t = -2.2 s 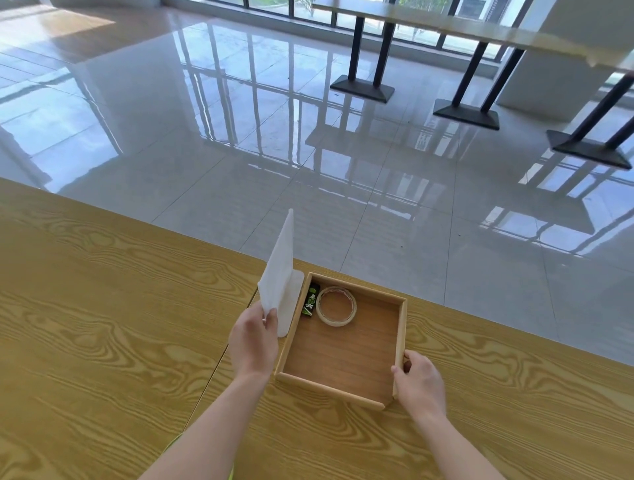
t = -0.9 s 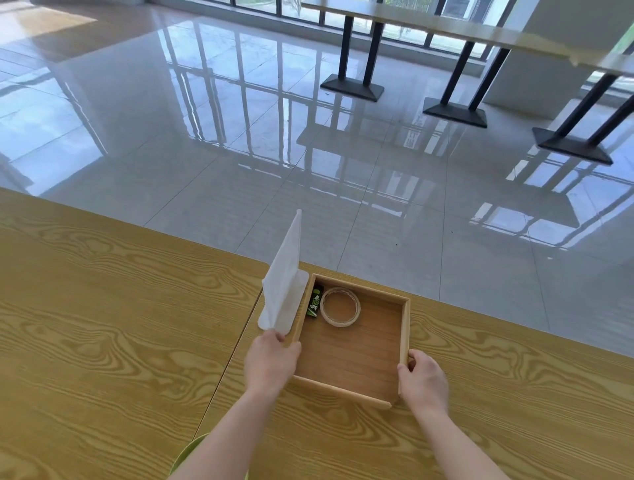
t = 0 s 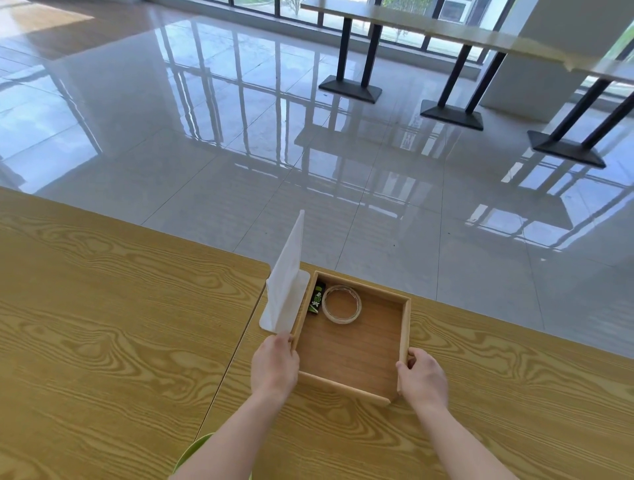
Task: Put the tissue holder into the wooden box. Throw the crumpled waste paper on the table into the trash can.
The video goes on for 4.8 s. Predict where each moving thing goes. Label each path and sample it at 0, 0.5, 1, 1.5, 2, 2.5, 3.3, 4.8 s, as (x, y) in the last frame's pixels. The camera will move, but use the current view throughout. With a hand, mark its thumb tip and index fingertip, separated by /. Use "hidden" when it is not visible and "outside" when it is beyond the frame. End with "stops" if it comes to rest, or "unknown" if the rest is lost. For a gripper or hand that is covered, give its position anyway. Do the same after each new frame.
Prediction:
square wooden box: (352, 336) (350, 333) (340, 325) stops
left hand: (289, 346)/(288, 331) (300, 356)/(297, 342) (330, 371)/(325, 348) (407, 397)/(404, 355) (522, 452)/(518, 393) outside outside outside
right hand: (402, 359)/(408, 348) (402, 360)/(414, 345) (407, 389)/(420, 365) (467, 430)/(485, 402) outside/(589, 459) outside outside outside

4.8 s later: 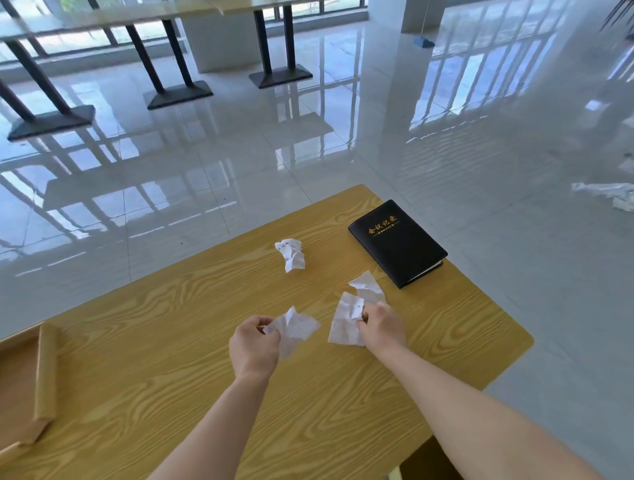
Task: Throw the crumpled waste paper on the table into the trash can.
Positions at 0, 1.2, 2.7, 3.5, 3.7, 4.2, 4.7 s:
creased white paper scrap: (292, 329) (433, 438) (411, 473) (412, 479) stops
creased white paper scrap: (347, 320) (504, 451) (453, 478) (442, 450) stops
left hand: (273, 331)/(277, 324) (437, 444)/(444, 440) (429, 460)/(429, 453) (443, 472)/(439, 461) (462, 478)/(455, 463) outside/(514, 468) (466, 443)/(452, 412)
right hand: (362, 318)/(368, 325) (537, 475)/outside outside outside/(475, 470) outside/(489, 475) outside (529, 442)/(519, 405)

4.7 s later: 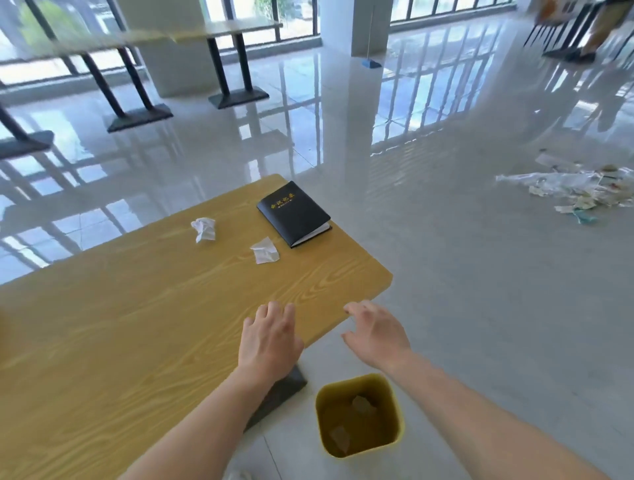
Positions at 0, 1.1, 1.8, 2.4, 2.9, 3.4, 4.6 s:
small white paper scrap: (265, 251) (265, 251) (256, 247) (250, 252) (251, 255) (271, 265) (398, 374)
crumpled white paper wad: (204, 230) (204, 230) (202, 224) (217, 239) (220, 236) (236, 241) (358, 355)
left hand: (297, 332)/(291, 313) (195, 247)/(190, 236) (205, 229)/(209, 225) (202, 246)/(212, 242) (205, 243)/(215, 235) (219, 243)/(227, 247) (356, 357)/(361, 356)
right hand: (344, 326)/(346, 305) (241, 256)/(246, 247) (260, 254)/(253, 243) (251, 248)/(247, 244) (251, 249)/(249, 249) (272, 257)/(272, 256) (405, 367)/(406, 376)

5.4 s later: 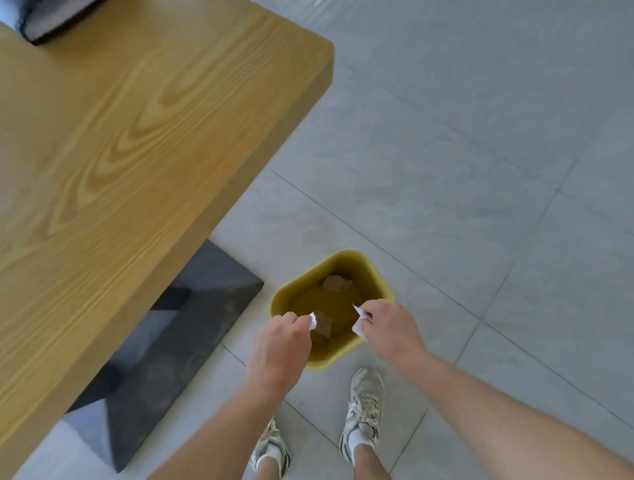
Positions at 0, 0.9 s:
small white paper scrap: (361, 322) (355, 307)
crumpled white paper wad: (311, 321) (323, 309)
left hand: (305, 328)/(314, 319) (318, 307)/(324, 301)
right hand: (369, 321)/(379, 325) (360, 302)/(366, 308)

